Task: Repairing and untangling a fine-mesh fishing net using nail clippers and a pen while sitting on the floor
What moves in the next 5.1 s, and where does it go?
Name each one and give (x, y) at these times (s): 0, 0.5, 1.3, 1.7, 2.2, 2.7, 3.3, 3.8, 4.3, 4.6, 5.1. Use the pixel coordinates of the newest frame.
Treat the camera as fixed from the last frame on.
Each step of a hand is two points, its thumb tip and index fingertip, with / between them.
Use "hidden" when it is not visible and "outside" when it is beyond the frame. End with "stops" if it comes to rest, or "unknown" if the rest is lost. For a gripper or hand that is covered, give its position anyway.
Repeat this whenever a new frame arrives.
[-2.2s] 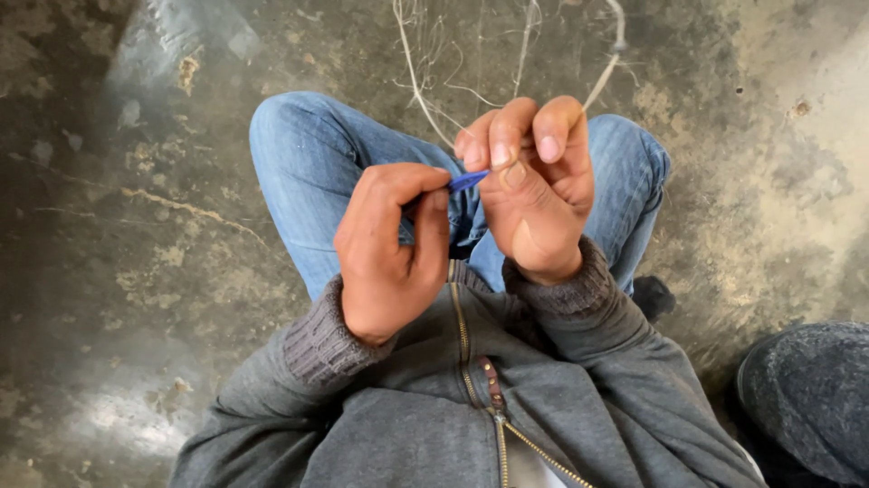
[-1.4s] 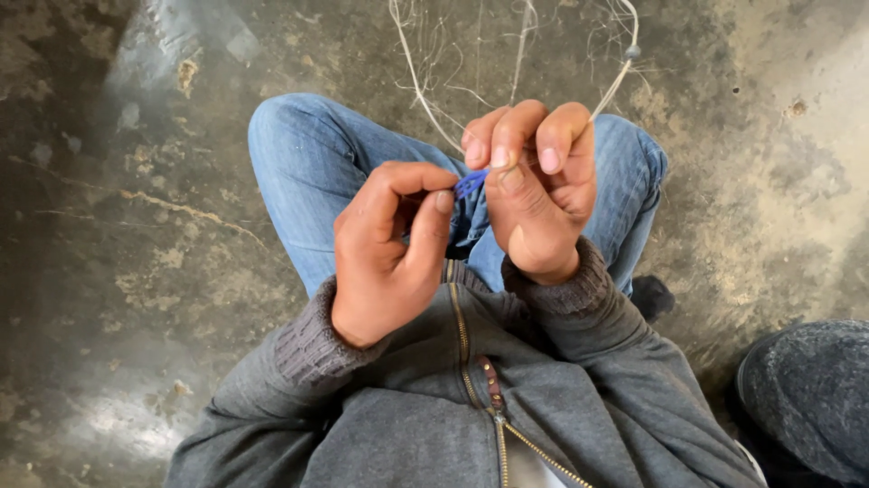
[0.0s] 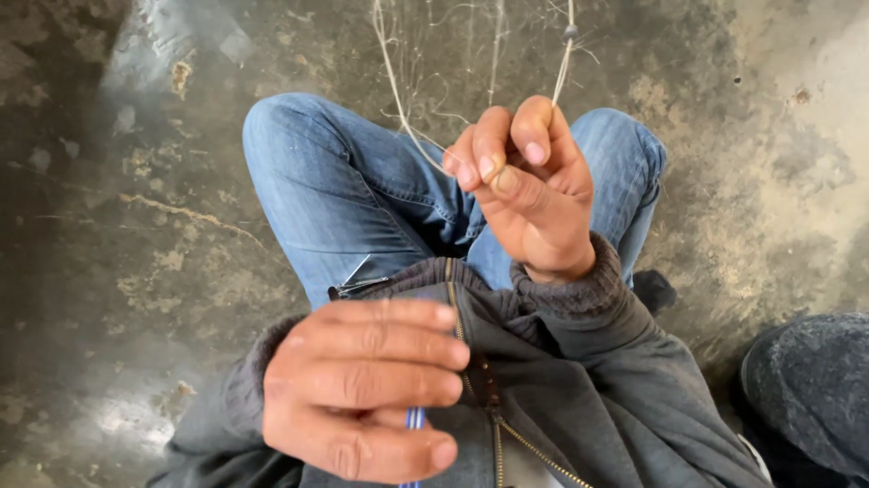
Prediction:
blue plastic netting needle: (414, 420) (414, 473) (463, 164) (497, 169) (510, 163) (521, 227) (437, 327) (484, 487) (478, 146) (487, 152) (504, 181)
fine-mesh fishing net with white cord: (482, 75) (490, 79) (547, 94) (537, 87) (531, 74) (517, 80) (541, 75) (526, 76) (537, 82) (551, 90) (553, 91)
left hand: (431, 442)/(446, 453) (418, 443)/(466, 449) (441, 181)/(456, 160) (470, 159)/(491, 155) (497, 167)/(518, 144) (548, 284)/(560, 293) (384, 476)/(406, 481) (480, 472)/(497, 446) (442, 140)/(465, 131) (470, 141)/(474, 145) (476, 164)/(487, 164)
right hand: (495, 177)/(536, 164) (500, 184)/(542, 175) (518, 202)/(552, 192) (541, 190)/(543, 172) (562, 169)/(545, 157) (528, 172)/(533, 153) (534, 163)/(561, 155) (504, 152)/(515, 148) (524, 168)/(568, 174) (517, 186)/(560, 210) (520, 200)/(562, 219)

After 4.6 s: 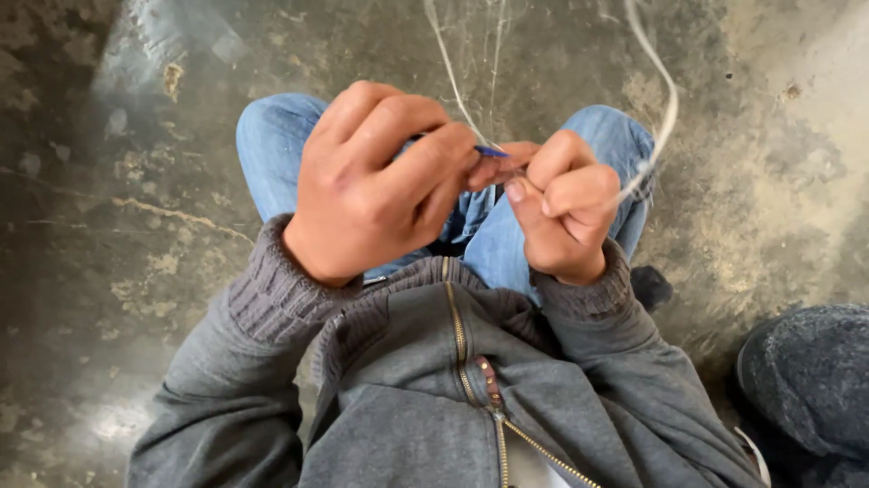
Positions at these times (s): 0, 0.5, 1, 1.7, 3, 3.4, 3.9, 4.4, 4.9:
blue plastic netting needle: (481, 150) (498, 179) (503, 119) (525, 152) (346, 322) (411, 118) (366, 134) (377, 142) (387, 147)
fine-mesh fishing net with white cord: (543, 88) (544, 89) (538, 68) (556, 78) (551, 69) (492, 46) (421, 39) (455, 50) (425, 40)
left hand: (463, 140)/(468, 144) (470, 162)/(481, 162) (526, 189)/(545, 210) (502, 149)/(529, 126) (353, 341)/(368, 342) (395, 117)/(421, 117) (349, 124)/(371, 127) (355, 126)/(376, 135) (375, 138)/(392, 143)
right hand: (512, 184)/(554, 207) (514, 198)/(556, 216) (504, 181)/(536, 190) (519, 170)/(557, 193) (536, 140)/(573, 126) (550, 124)/(567, 96) (533, 118)/(447, 83) (554, 89)/(526, 107) (531, 24)/(454, 12)

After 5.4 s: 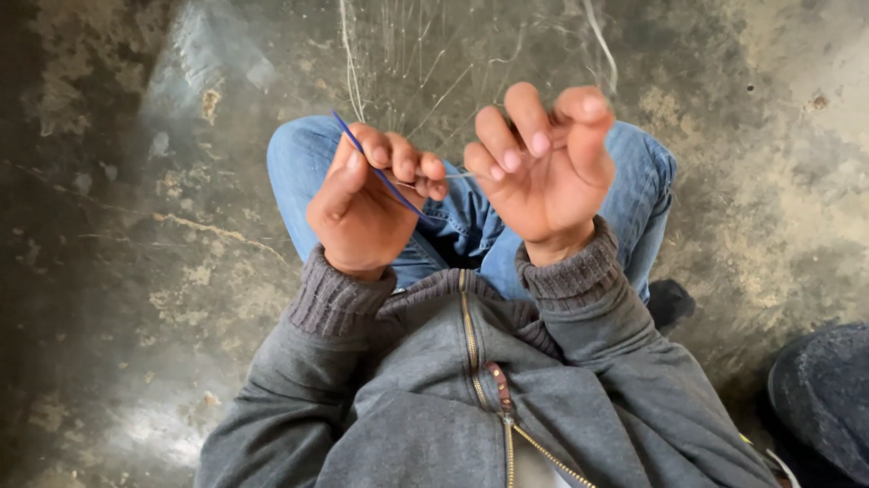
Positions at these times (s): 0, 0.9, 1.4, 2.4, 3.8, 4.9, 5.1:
blue plastic netting needle: (380, 172) (538, 108) (620, 222) (544, 176) (597, 355) (529, 130) (515, 143)
fine-mesh fishing net with white cord: (462, 81) (580, 75) (573, 60) (562, 83) (564, 92) (581, 76) (577, 76)
left hand: (362, 160)/(383, 164) (519, 75)/(537, 69) (603, 163)/(632, 201) (516, 182)/(512, 181) (579, 349)/(589, 335) (503, 130)/(525, 111) (503, 137)/(499, 130)
right hand: (596, 121)/(590, 108) (614, 145)/(612, 129) (606, 168)/(606, 157) (581, 171)/(608, 136) (607, 165)/(630, 142) (606, 136)/(603, 129) (596, 135)/(589, 130)

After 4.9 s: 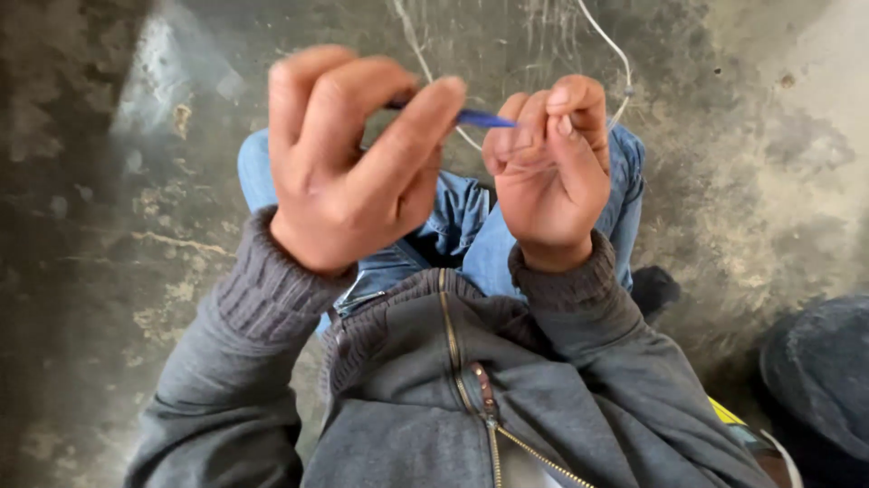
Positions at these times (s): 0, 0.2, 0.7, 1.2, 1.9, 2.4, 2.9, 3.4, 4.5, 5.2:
blue plastic netting needle: (462, 117) (458, 132) (535, 118) (311, 394) (615, 326) (481, 98) (550, 109) hidden (384, 135) (352, 134)
fine-mesh fishing net with white cord: (523, 61) (518, 61) (517, 45) (528, 49) (530, 62) (522, 56) (521, 40) (502, 69) (456, 70) (453, 70)
left hand: (434, 118)/(456, 97) (444, 126)/(441, 120) (508, 96)/(530, 88) (380, 320)/(385, 267) (571, 260)/(587, 259) (453, 96)/(462, 95) (530, 96)/(552, 86) (342, 47)/(354, 62) (372, 126)/(395, 130) (341, 126)/(361, 133)
right hand: (556, 120)/(549, 113) (545, 119)/(536, 115) (521, 116)/(517, 106) (531, 108)/(522, 108) (581, 124)/(577, 112) (603, 107)/(566, 110) (541, 125)/(537, 135) (564, 116)/(530, 122) (581, 110)/(586, 45) (578, 96)/(556, 58)

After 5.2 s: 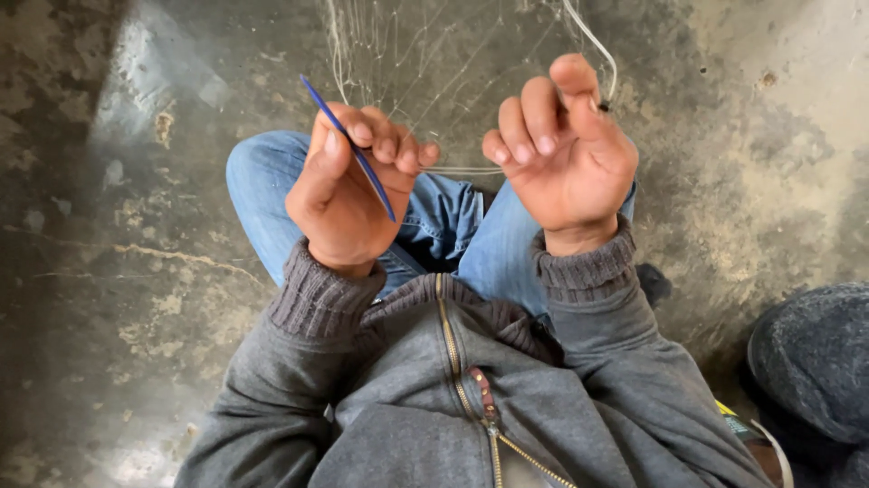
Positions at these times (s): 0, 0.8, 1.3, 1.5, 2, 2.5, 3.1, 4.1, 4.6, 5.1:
blue plastic netting needle: (353, 146) (339, 130) (370, 126) (409, 126) (434, 131) (432, 157) (410, 138) (419, 103) (365, 161) (363, 166)
fine-mesh fishing net with white cord: (455, 81) (468, 69) (544, 41) (534, 42) (502, 54) (504, 56) (505, 67) (508, 56) (487, 74) (490, 73)
left hand: (342, 139)/(362, 145) (329, 124)/(351, 130) (365, 119)/(379, 122) (422, 138)/(430, 126) (476, 147)/(477, 153) (476, 166)/(481, 158) (462, 152)/(459, 132) (423, 83)/(437, 96) (374, 141)/(388, 153) (387, 152)/(407, 157)
right hand: (578, 105)/(558, 69) (583, 157)/(590, 65) (604, 117)/(579, 90) (589, 125)/(564, 93) (581, 129)/(568, 64) (602, 128)/(605, 66) (600, 141)/(596, 71) (677, 96)/(632, 38) (644, 132)/(717, 41) (805, 85)/(725, 27)

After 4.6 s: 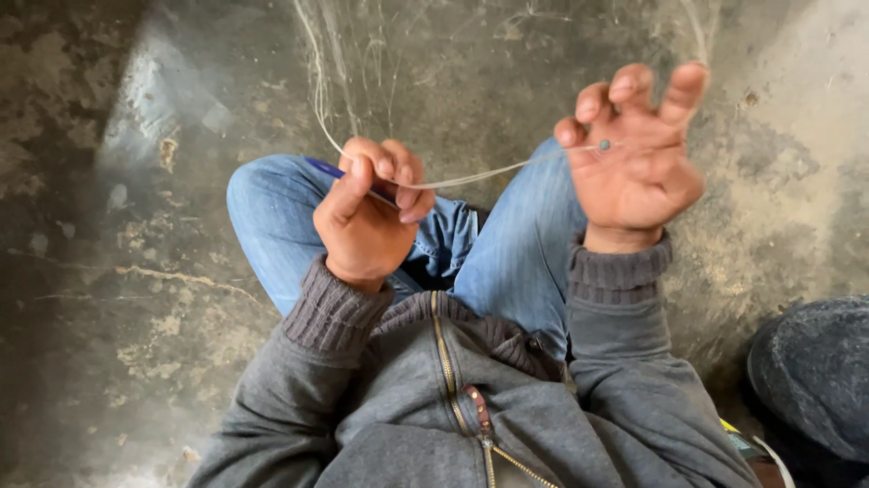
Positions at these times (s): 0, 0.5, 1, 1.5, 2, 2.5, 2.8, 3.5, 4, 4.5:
blue plastic netting needle: (360, 184) (358, 189) (324, 172) (316, 164) (345, 176) (363, 174) (348, 172) (350, 178) (344, 162) (368, 177)
fine-mesh fishing net with white cord: (475, 102) (477, 102) (466, 109) (441, 102) (442, 97) (395, 77) (416, 84) (430, 90) (422, 76) (444, 113)
left hand: (368, 166)/(382, 177) (380, 176)/(400, 180) (317, 142)/(340, 138) (326, 138)/(336, 131) (364, 148)/(363, 143) (392, 158)/(393, 149) (377, 161)/(376, 152) (368, 176)/(374, 168) (369, 151)/(384, 159) (421, 174)/(423, 175)
right hand: (628, 153)/(690, 70) (773, 111)/(694, 59) (685, 97)/(672, 65) (576, 106)/(578, 104) (605, 49)/(584, 35) (419, 157)/(414, 133) (491, 116)/(485, 109) (510, 124)/(507, 112) (507, 112)/(492, 95) (497, 133)/(466, 121)

